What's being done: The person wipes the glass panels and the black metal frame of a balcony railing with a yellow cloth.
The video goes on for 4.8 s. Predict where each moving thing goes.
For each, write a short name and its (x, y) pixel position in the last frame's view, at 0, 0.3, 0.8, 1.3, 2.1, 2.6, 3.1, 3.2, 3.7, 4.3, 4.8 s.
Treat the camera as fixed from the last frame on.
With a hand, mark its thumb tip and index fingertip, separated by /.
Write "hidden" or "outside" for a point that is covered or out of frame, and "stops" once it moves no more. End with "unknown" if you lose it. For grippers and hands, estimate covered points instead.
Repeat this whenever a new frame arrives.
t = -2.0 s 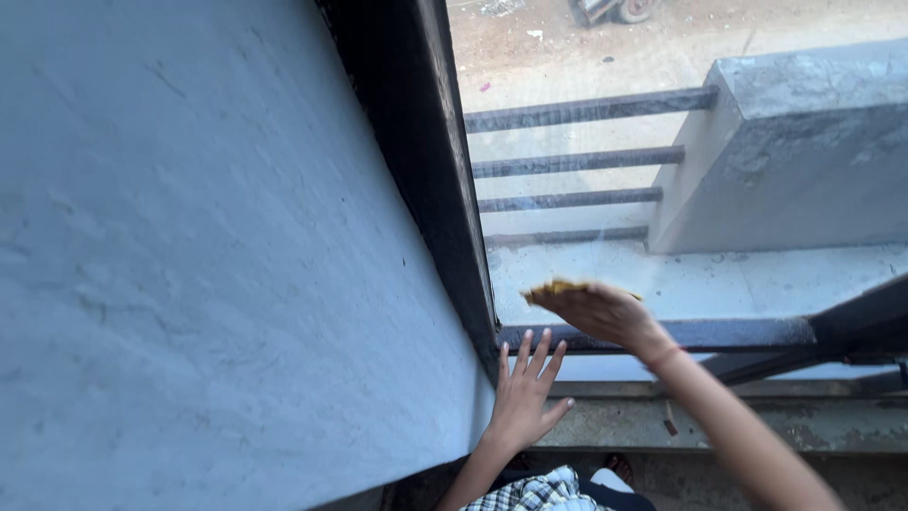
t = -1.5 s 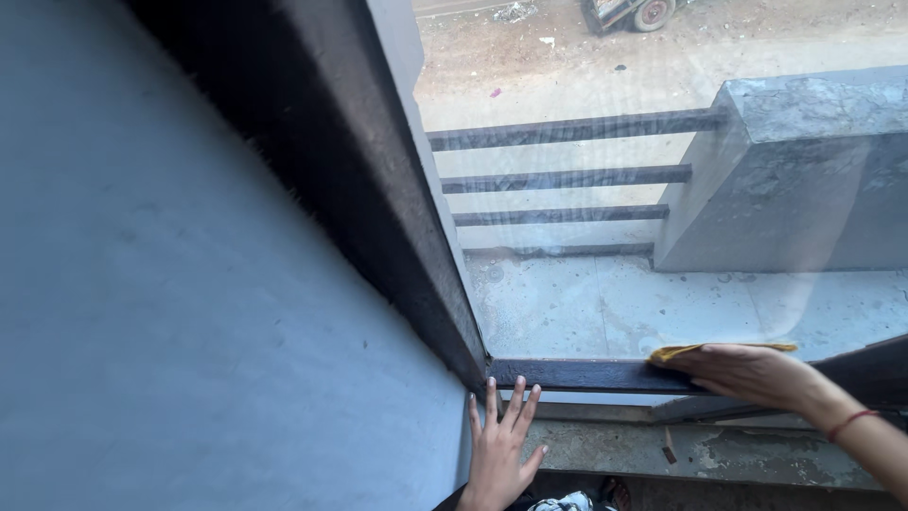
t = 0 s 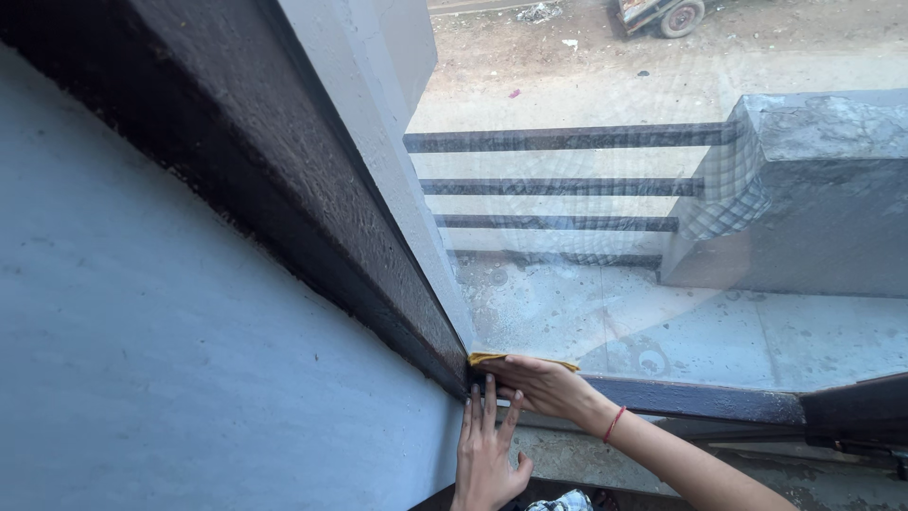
yellow cloth: (514, 359) (517, 326) (485, 222) (497, 320) (588, 358) (616, 364) (518, 355) (533, 356) (781, 363) (560, 385) (713, 388)
left hand: (520, 457)/(517, 388) (515, 455)/(518, 386) (508, 452)/(516, 385) (509, 452)/(515, 387) (508, 452)/(511, 389) (499, 448)/(518, 392) (496, 445)/(518, 391) (497, 444)/(519, 391) (497, 443)/(521, 392) (499, 457)/(512, 393) (497, 459)/(518, 396)
right hand: (510, 392)/(483, 367) (494, 350)/(470, 334) (447, 267)/(430, 230) (480, 341)/(456, 323) (605, 393)/(552, 375) (618, 398)/(568, 388) (526, 397)/(480, 373) (538, 392)/(492, 374) (748, 365)/(821, 372) (592, 383)/(616, 375) (775, 390)/(775, 385)

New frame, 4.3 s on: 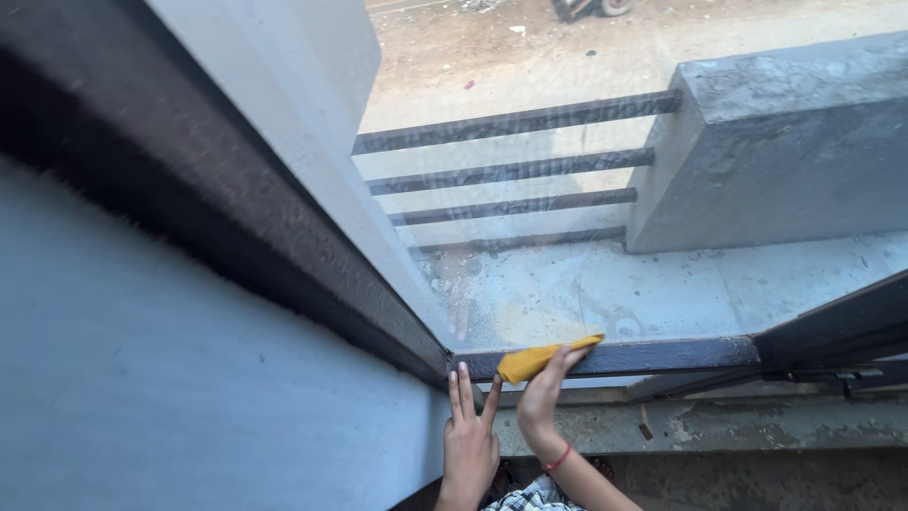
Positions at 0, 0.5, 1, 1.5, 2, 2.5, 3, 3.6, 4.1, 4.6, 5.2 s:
yellow cloth: (539, 358) (679, 342) (622, 352) (717, 341) (737, 332) (851, 281) (770, 318) outside outside outside outside
left hand: (489, 434)/(495, 372) (488, 437)/(501, 374) (544, 354)/(530, 329) (540, 340)/(516, 326) (537, 340)/(515, 327) (538, 341)/(518, 329) (539, 340)/(519, 328) (539, 338)/(518, 325) (542, 339)/(523, 325) stops
right hand: (568, 351)/(591, 342) (732, 336)/(734, 333) (661, 345)/(684, 335) (758, 339)/(778, 327) (742, 345)/(797, 318) (797, 304)/(854, 280) (730, 331)/(785, 314) (841, 277)/outside outside (856, 181)/outside outside

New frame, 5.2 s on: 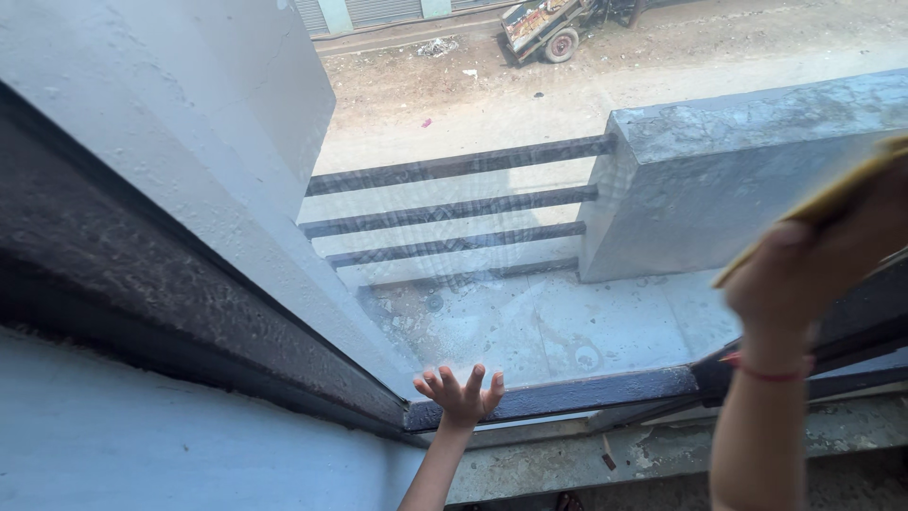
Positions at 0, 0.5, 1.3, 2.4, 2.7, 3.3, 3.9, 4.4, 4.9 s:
yellow cloth: (820, 203) (738, 201) (814, 248) (645, 317) (571, 342) (612, 345) (641, 350) (667, 349) (646, 359)
right hand: (800, 229)/(873, 144) (650, 262)/(736, 208) (762, 276)/(857, 245) (604, 334)/(662, 319) (542, 356)/(551, 347) (579, 360)/(623, 345) (638, 355)/(678, 351) (672, 354)/(699, 353) (662, 361)/(672, 355)

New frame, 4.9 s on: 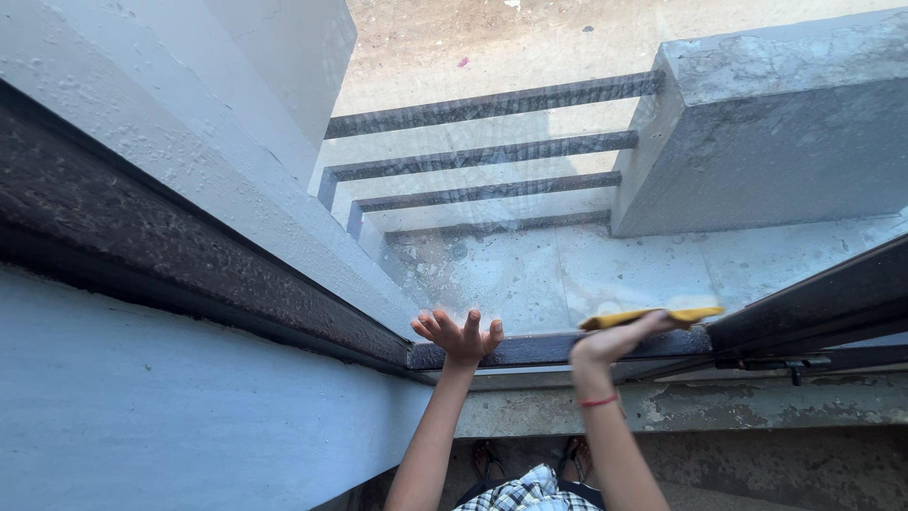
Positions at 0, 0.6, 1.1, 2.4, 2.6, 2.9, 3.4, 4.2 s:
yellow cloth: (650, 317) (591, 321) (671, 315) (633, 230) (656, 209) (746, 194) (662, 172) (657, 171)
right hand: (665, 320)/(679, 315) (609, 320)/(636, 326) (707, 313)/(724, 309) (559, 278)/(589, 238) (568, 273)/(604, 231) (681, 230)/(757, 188) (607, 219)/(663, 161) (621, 215)/(689, 160)

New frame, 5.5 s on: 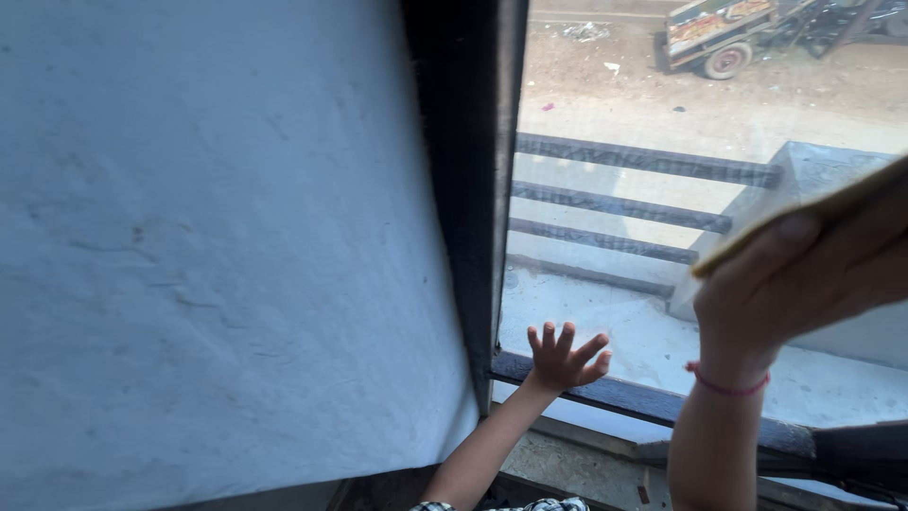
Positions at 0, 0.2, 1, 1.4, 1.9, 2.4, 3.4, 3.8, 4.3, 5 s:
yellow cloth: (809, 210) (752, 95) (637, 103) (583, 176) (870, 243) (879, 330) (585, 243) (701, 263) (891, 302) outside
right hand: (786, 233)/(891, 188) (667, 206)/(741, 149) (550, 172)/(569, 106) (524, 229)/(532, 179) (806, 290)/(893, 237) (865, 333)/outside (527, 270)/(532, 236) (618, 285)/(636, 249) (777, 324)/(805, 277) outside

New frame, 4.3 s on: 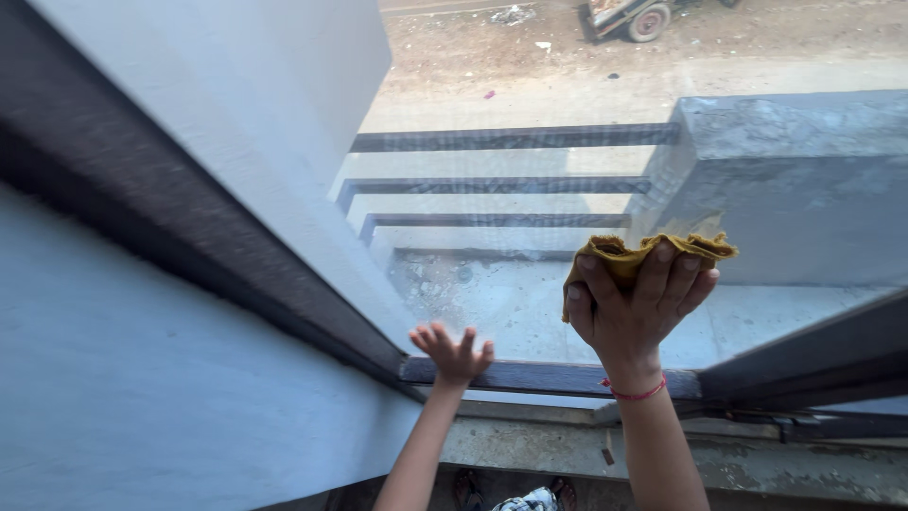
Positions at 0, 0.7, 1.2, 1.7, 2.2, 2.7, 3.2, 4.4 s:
yellow cloth: (645, 257) outside (868, 247) (743, 286) (437, 261) (388, 280) (689, 284) (549, 295)
left hand: (489, 342)/(469, 327) (483, 344)/(462, 331) (480, 345)/(458, 333) (480, 344)/(460, 330) (495, 348)/(484, 329) (493, 345)/(478, 318) (484, 354)/(468, 339) (464, 399)/(454, 365)
right hand: (573, 290)/(580, 247) (796, 254)/(867, 190) (757, 286)/(824, 246) (676, 305)/(738, 283) (387, 288)/(382, 263) (358, 305)/(332, 288) (612, 315)/(646, 279) (492, 318)/(518, 292)

